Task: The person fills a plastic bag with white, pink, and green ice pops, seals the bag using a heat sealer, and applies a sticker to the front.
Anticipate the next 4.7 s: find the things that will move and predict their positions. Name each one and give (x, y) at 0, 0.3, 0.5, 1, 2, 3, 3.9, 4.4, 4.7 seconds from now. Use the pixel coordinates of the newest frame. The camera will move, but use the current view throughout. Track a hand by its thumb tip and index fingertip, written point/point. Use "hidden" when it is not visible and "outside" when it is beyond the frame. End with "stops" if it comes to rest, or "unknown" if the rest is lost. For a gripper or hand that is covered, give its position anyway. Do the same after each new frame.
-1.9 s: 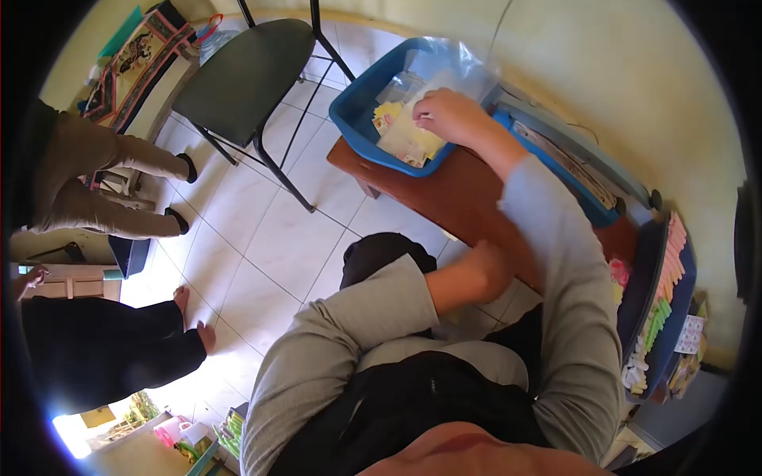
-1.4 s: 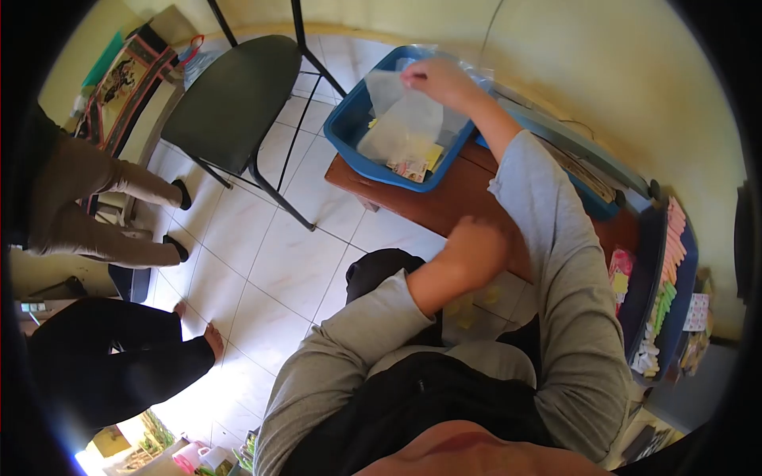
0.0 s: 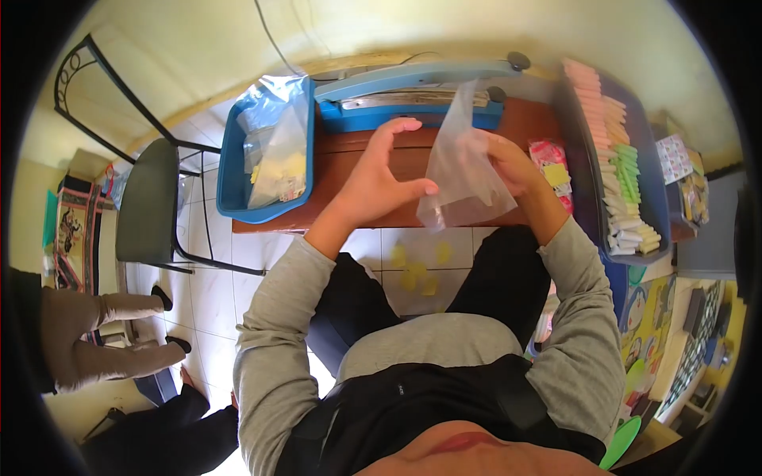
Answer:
clear plastic bag: (462, 169) (468, 155) (455, 148) (444, 169) (443, 175) (440, 170) (421, 169) stops
pair of white ice pops: hidden hidden hidden hidden hidden (601, 164) (473, 185) (488, 188) (478, 185)
left hand: (435, 184)/(418, 131) (428, 143)/(431, 137) (365, 116)/(366, 114) (427, 200)/(427, 184) (435, 186)/(436, 154) (431, 198)/(431, 179) (458, 156)/(466, 149) (450, 191)/(450, 185) (460, 179)/(456, 176)
right hand: (477, 137)/(459, 139) (496, 142)/(487, 142) (486, 150)/(476, 144) (499, 168)/(505, 166) (652, 170)/(654, 165) (613, 178)/(609, 167) (491, 198)/(487, 182) (510, 193)/(505, 185) (492, 188)/(492, 184)

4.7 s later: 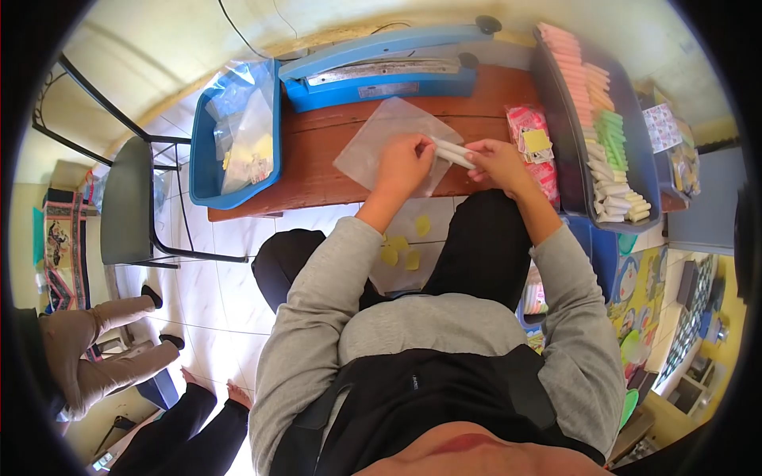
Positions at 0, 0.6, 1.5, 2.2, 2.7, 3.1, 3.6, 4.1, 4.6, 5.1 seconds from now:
clear plastic bag: (395, 143) (401, 153) (401, 147) (410, 154) (411, 153) (398, 149) stops
pair of white ice pops: (452, 152) (411, 125) (416, 119) stops
pair of pink ice pops: hidden hidden hidden hidden (583, 115) (591, 110) (444, 138) (458, 132) (467, 162) (417, 133)
left hand: (432, 147)/(428, 144) (433, 167)/(426, 144) (425, 154)/(420, 137) (430, 151)/(422, 125) (423, 151)/(420, 134) (463, 150)/(466, 138) (424, 122)/(435, 107) (431, 125)/(433, 115) (420, 157)/(418, 153) (417, 165)/(414, 153)
right hand: (467, 155)/(467, 151) (435, 130)/(434, 123) (445, 136)/(445, 124) (605, 104)/(601, 99) (583, 121)/(588, 116) (604, 131)/(607, 131) (462, 148)/(464, 141) (479, 149)/(476, 136) (483, 156)/(481, 155) (449, 146)/(445, 139)

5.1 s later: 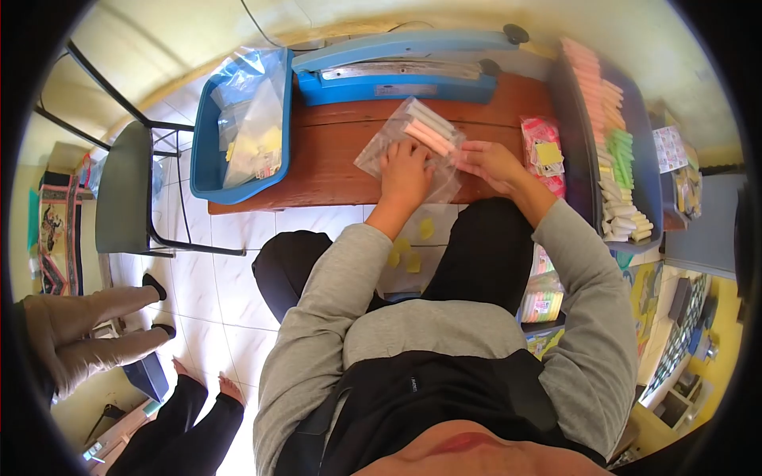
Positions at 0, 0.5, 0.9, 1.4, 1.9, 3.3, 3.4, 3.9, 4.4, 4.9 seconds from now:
clear plastic bag: (411, 150) (422, 147) (426, 152) (429, 154) (433, 153) (406, 142) (406, 142) (417, 151) (411, 148) (422, 145)
three pale yellow ice pops: hidden hidden hidden (624, 198) (633, 200) (439, 161) (437, 158) (501, 168) (425, 149) (416, 143)
left hand: (430, 170)/(428, 158) (432, 174)/(434, 146) (434, 163)/(428, 148) (432, 157)/(429, 146) (431, 157)/(432, 146) (428, 142)/(441, 130) (425, 139)/(441, 129) (432, 173)/(430, 168) (428, 175)/(425, 172) (426, 185)/(418, 167)
right hand: (464, 153)/(459, 145) (499, 181)/(491, 164) (638, 156)/(637, 150) (624, 211)/(624, 190) (636, 212)/(638, 200) (451, 169)/(453, 146) (453, 167)/(453, 146) (513, 167)/(512, 155) (448, 161)/(438, 152) (454, 165)/(444, 158)

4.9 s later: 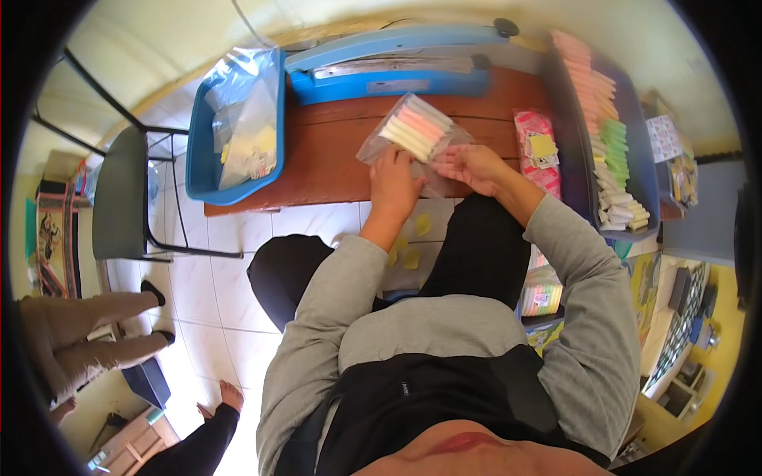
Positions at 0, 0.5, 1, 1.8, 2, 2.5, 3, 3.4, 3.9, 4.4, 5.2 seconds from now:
clear plastic bag: (416, 140) (426, 150) (432, 145) (433, 145) (441, 143) (418, 141) (418, 141) (418, 141) (418, 141) (418, 142) (411, 147)
three orange ice pops: hidden hidden hidden hidden (622, 97) (536, 118) (414, 152) (414, 152) (435, 146) (486, 176) (377, 148)
left hand: (421, 180)/(413, 162) (425, 168)/(413, 161) (408, 137)/(403, 131) (410, 148)/(409, 142) (425, 143)/(426, 138) (540, 138)/(536, 116) (399, 135)/(405, 129) (410, 140)/(412, 129) (425, 136)/(422, 121) (435, 174)/(431, 171) (427, 183)/(423, 176)
right hand: (448, 159)/(438, 153) (612, 106)/(610, 101) (604, 111)/(603, 100) (612, 110)/(614, 102) (625, 111)/(630, 107) (543, 153)/(537, 149) (434, 165)/(431, 151) (439, 158)/(439, 146) (458, 154)/(456, 135) (504, 171)/(498, 161) (431, 178)/(415, 169)

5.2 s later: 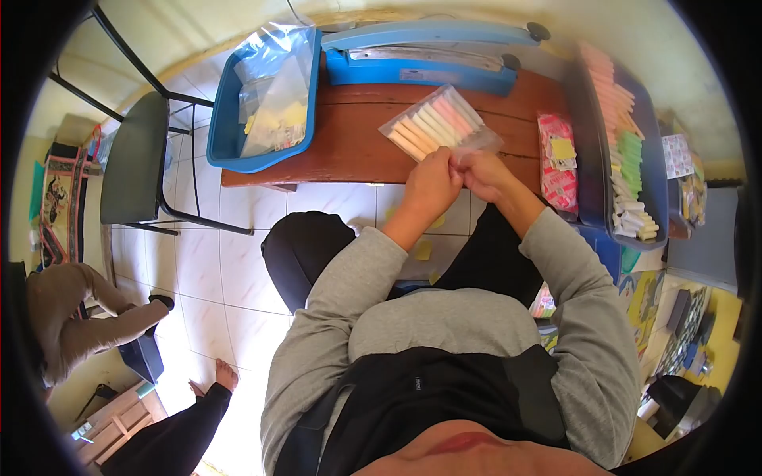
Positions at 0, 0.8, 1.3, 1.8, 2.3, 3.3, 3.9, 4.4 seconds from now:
clear plastic bag: (439, 134) (440, 128) (436, 128) (438, 128) (457, 134) (442, 130) stops
pair of white ice pops: hidden hidden hidden hidden (613, 152) (515, 130) (519, 133) (499, 146)
left hand: (453, 170)/(449, 162) (459, 137)/(467, 112) (464, 140)/(473, 116) (461, 147)/(475, 122) (480, 156)/(484, 116) (514, 111)/(518, 108) (499, 121)/(497, 116) (487, 134)/(484, 129)
right hand: (456, 166)/(441, 156) (454, 156)/(439, 152) (502, 131)/(477, 130) (506, 122)/(484, 123) (634, 160)/(630, 146) (539, 150)/(538, 139) (543, 150)/(536, 141) (516, 149)/(513, 150)

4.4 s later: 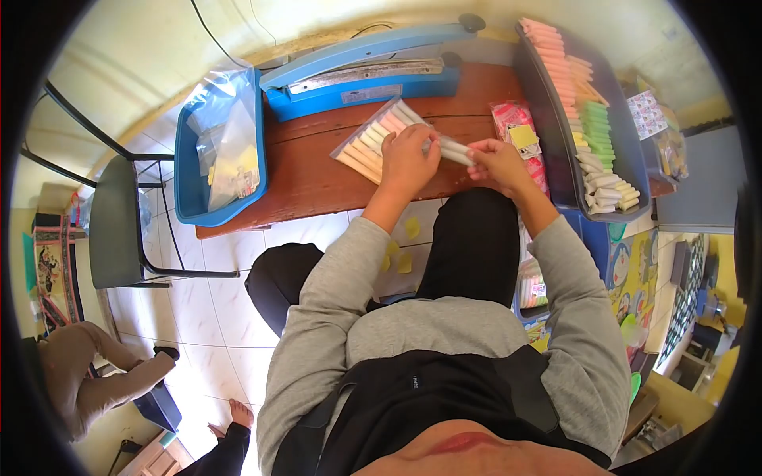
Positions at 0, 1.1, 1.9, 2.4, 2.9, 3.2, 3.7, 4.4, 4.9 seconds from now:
clear plastic bag: (387, 145) (394, 140) (440, 145) (440, 142) (439, 144) (442, 144) (424, 143) (412, 141) (408, 140)
pair of white ice pops: (454, 150) (405, 115) (432, 123) stops
pair of pink ice pops: hidden hidden hidden (561, 113) (560, 111) (573, 110) (478, 142) (502, 158) (433, 139)
left hand: (436, 142)/(433, 138) (438, 141)/(435, 131) (464, 157)/(462, 138) (458, 149)/(457, 133) (461, 155)/(464, 147) (462, 157)/(465, 151) (474, 129)/(480, 115) (438, 163)/(431, 142) (442, 161)/(437, 155)
right hand: (470, 151)/(469, 151) (433, 118)/(435, 115) (629, 138)/(629, 132) (576, 116)/(577, 111) (570, 111)/(568, 109) (595, 104)/(592, 96) (504, 149)/(498, 143) (522, 165)/(517, 155) (456, 146)/(455, 145)

